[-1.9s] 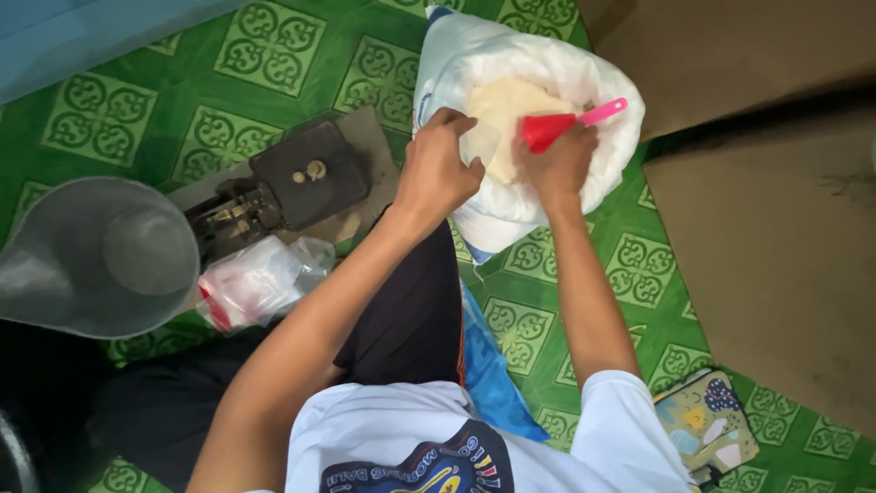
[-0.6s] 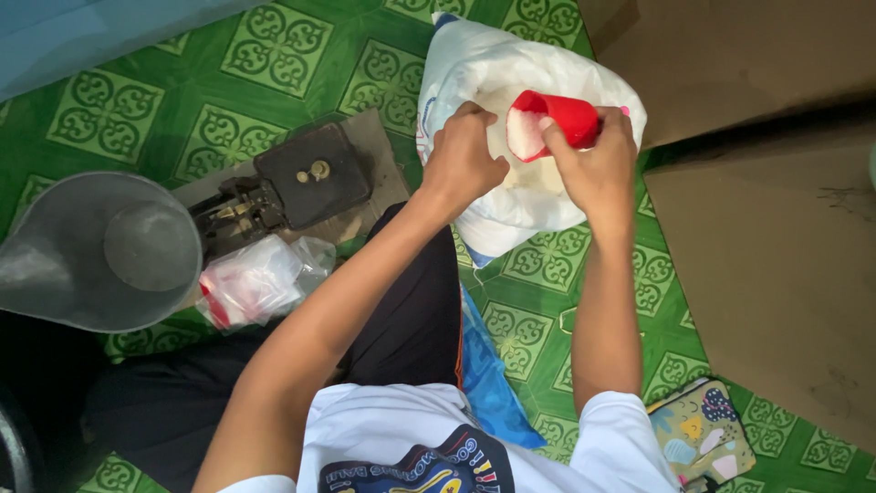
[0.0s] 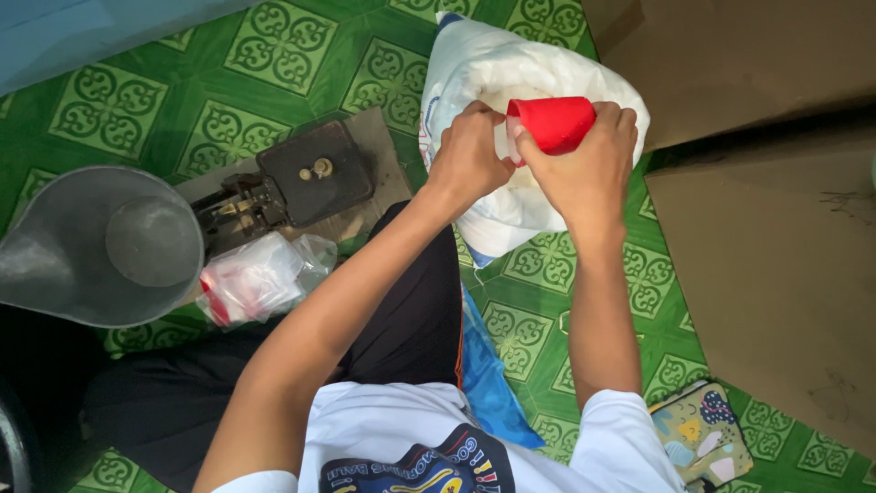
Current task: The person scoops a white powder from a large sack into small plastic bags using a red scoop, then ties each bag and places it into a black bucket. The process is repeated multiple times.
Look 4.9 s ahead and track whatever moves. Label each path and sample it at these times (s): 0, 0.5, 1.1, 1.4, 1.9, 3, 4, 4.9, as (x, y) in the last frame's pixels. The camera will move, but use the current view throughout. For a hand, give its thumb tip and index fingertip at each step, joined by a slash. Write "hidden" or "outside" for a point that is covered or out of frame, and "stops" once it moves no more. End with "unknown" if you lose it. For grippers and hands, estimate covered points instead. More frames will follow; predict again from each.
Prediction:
red plastic scoop: (552, 123) (541, 118) (543, 116) (558, 122) (545, 149) (511, 178) stops
small clear plastic bag of powder: (502, 140) (497, 137) (495, 139) (497, 142) (475, 144) (147, 270) (175, 227) (151, 235)
left hand: (510, 162)/(500, 119) (503, 152)/(506, 142) (503, 160)/(499, 120) (494, 160)/(488, 121) (471, 161)/(471, 121) (112, 288)/(111, 245) (151, 248)/(156, 218) (142, 273)/(135, 253)
right hand: (520, 135)/(586, 111) (506, 136)/(580, 110) (509, 127)/(579, 106) (559, 112)/(593, 121) (528, 152)/(576, 142) (157, 240)/(167, 240) (195, 220)/(203, 216) (176, 228)/(161, 198)

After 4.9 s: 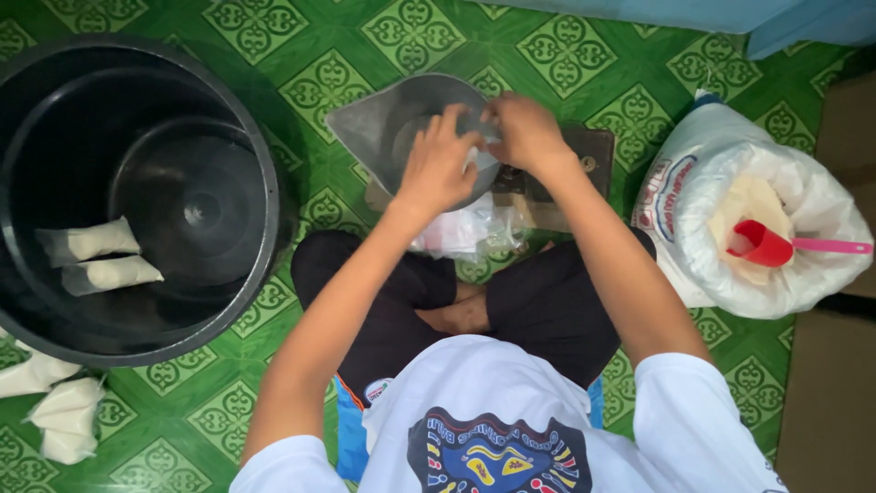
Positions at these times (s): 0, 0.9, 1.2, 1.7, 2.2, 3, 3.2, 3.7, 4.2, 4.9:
left hand: (471, 168)/(479, 150) (477, 163)/(483, 159) (478, 168)/(480, 161) (487, 170)/(473, 144) (475, 168)/(477, 154) (474, 165)/(476, 171) (471, 165)/(477, 155) (480, 155)/(478, 162) (474, 176)/(476, 169) (461, 150)/(467, 131)
right hand: (487, 147)/(489, 119) (499, 137)/(493, 124) (516, 123)/(498, 120) (500, 148)/(506, 132) (497, 138)/(496, 127) (506, 118)/(489, 121) (504, 130)/(498, 118) (498, 147)/(503, 130) (510, 135)/(496, 126) (503, 143)/(495, 141)

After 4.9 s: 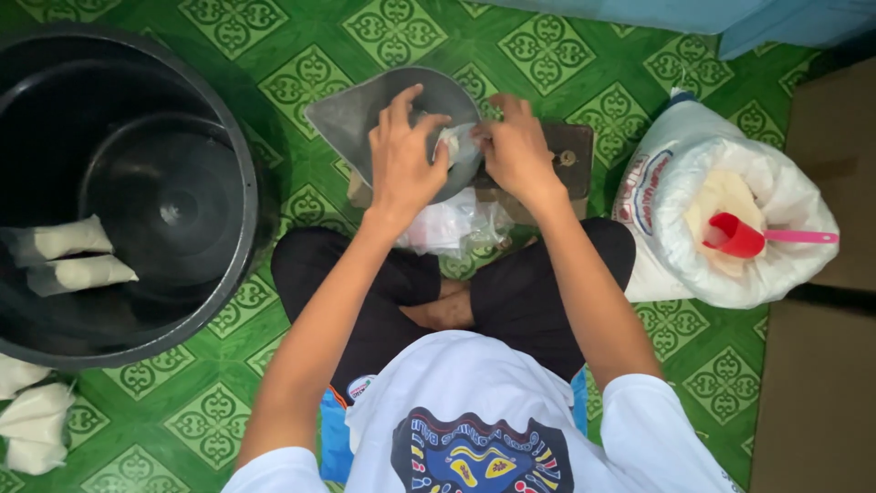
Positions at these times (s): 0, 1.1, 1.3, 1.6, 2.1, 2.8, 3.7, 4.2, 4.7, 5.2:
red plastic scoop: (735, 236) (735, 236) (735, 236) (735, 236) (741, 233) (790, 198) (740, 207) stops
left hand: (442, 142)/(448, 123) (488, 218)/(482, 213) (541, 273)/(535, 253) (557, 350)/(560, 286) (555, 349)/(544, 287) (553, 345)/(540, 286) (555, 324)/(562, 283) (487, 228)/(493, 204) (448, 192)/(429, 160) (454, 188)/(413, 121)
right hand: (485, 135)/(476, 134) (493, 155)/(494, 141) (537, 171)/(538, 153) (630, 218)/(632, 205) (737, 236)/(769, 238) (757, 216)/(824, 196) (746, 235)/(795, 215) (529, 161)/(536, 143) (466, 135)/(455, 115) (466, 107)/(459, 104)

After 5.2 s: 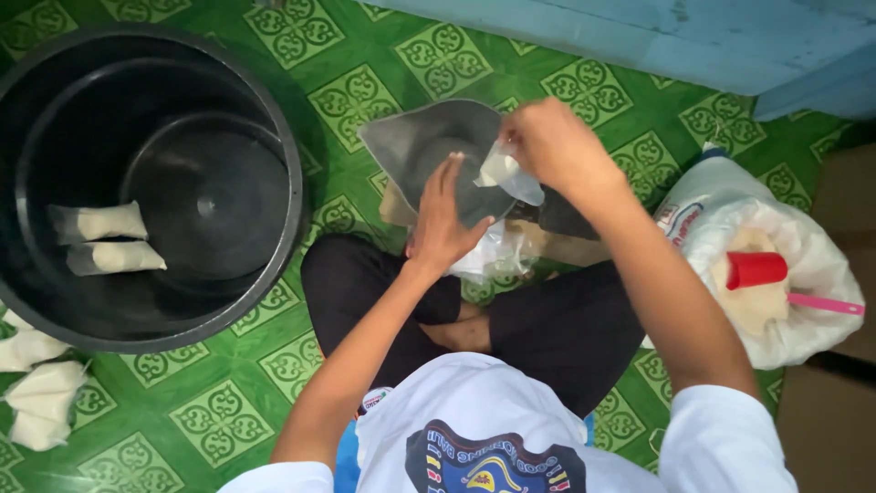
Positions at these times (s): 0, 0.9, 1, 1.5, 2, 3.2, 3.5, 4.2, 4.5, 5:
small clear plastic bag of powder: (505, 171) (499, 178) (500, 179) (498, 188) (499, 195) (501, 195) (510, 189) (504, 172) (504, 161) (492, 171)
left hand: (490, 221)/(461, 155) (499, 211)/(488, 181) (498, 212)/(485, 176) (502, 223)/(489, 191) (506, 225)/(493, 190) (510, 222)/(497, 191) (495, 215)/(480, 179) (490, 204)/(477, 150) (484, 169)/(476, 134) (476, 162)/(473, 135)
right hand: (513, 148)/(506, 144) (541, 151)/(541, 149) (531, 222)/(536, 167) (563, 208)/(559, 212) (503, 228)/(516, 211) (493, 198)/(497, 195) (553, 149)/(556, 126) (529, 155)/(517, 144) (531, 149)/(521, 136) (516, 158)/(511, 142)

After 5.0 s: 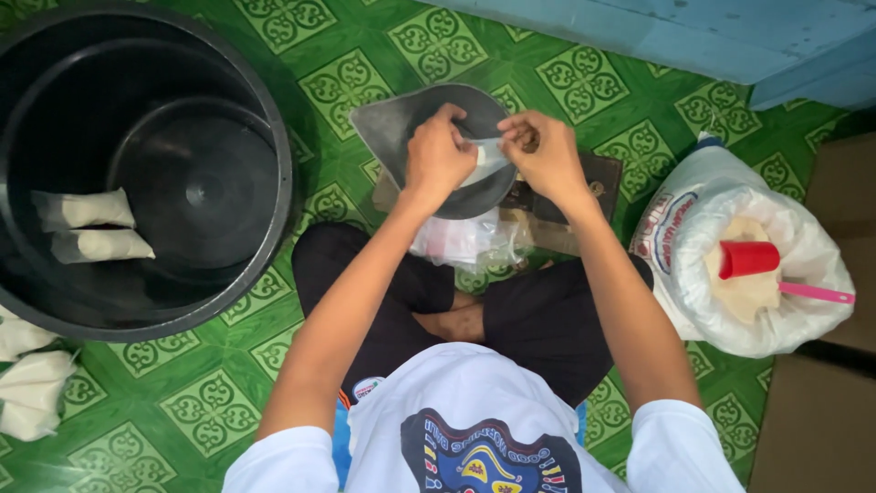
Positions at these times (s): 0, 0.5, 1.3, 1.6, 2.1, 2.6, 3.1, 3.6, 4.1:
small clear plastic bag of powder: (483, 157) (504, 164) (496, 149) (498, 162) (499, 170) (501, 161) (498, 157) (496, 167) (496, 159)
left hand: (467, 148)/(465, 120) (496, 166)/(484, 132) (496, 182)/(468, 130) (506, 158)/(469, 121) (493, 144)/(494, 116) (511, 162)/(469, 121) (513, 160)/(469, 116) (491, 182)/(463, 125) (496, 145)/(476, 105)
right hand: (508, 144)/(503, 127) (536, 156)/(533, 138) (521, 141)/(505, 125) (518, 156)/(538, 118) (513, 182)/(540, 137) (503, 168)/(522, 129) (508, 158)/(523, 130) (515, 163)/(526, 124) (512, 141)/(503, 123)

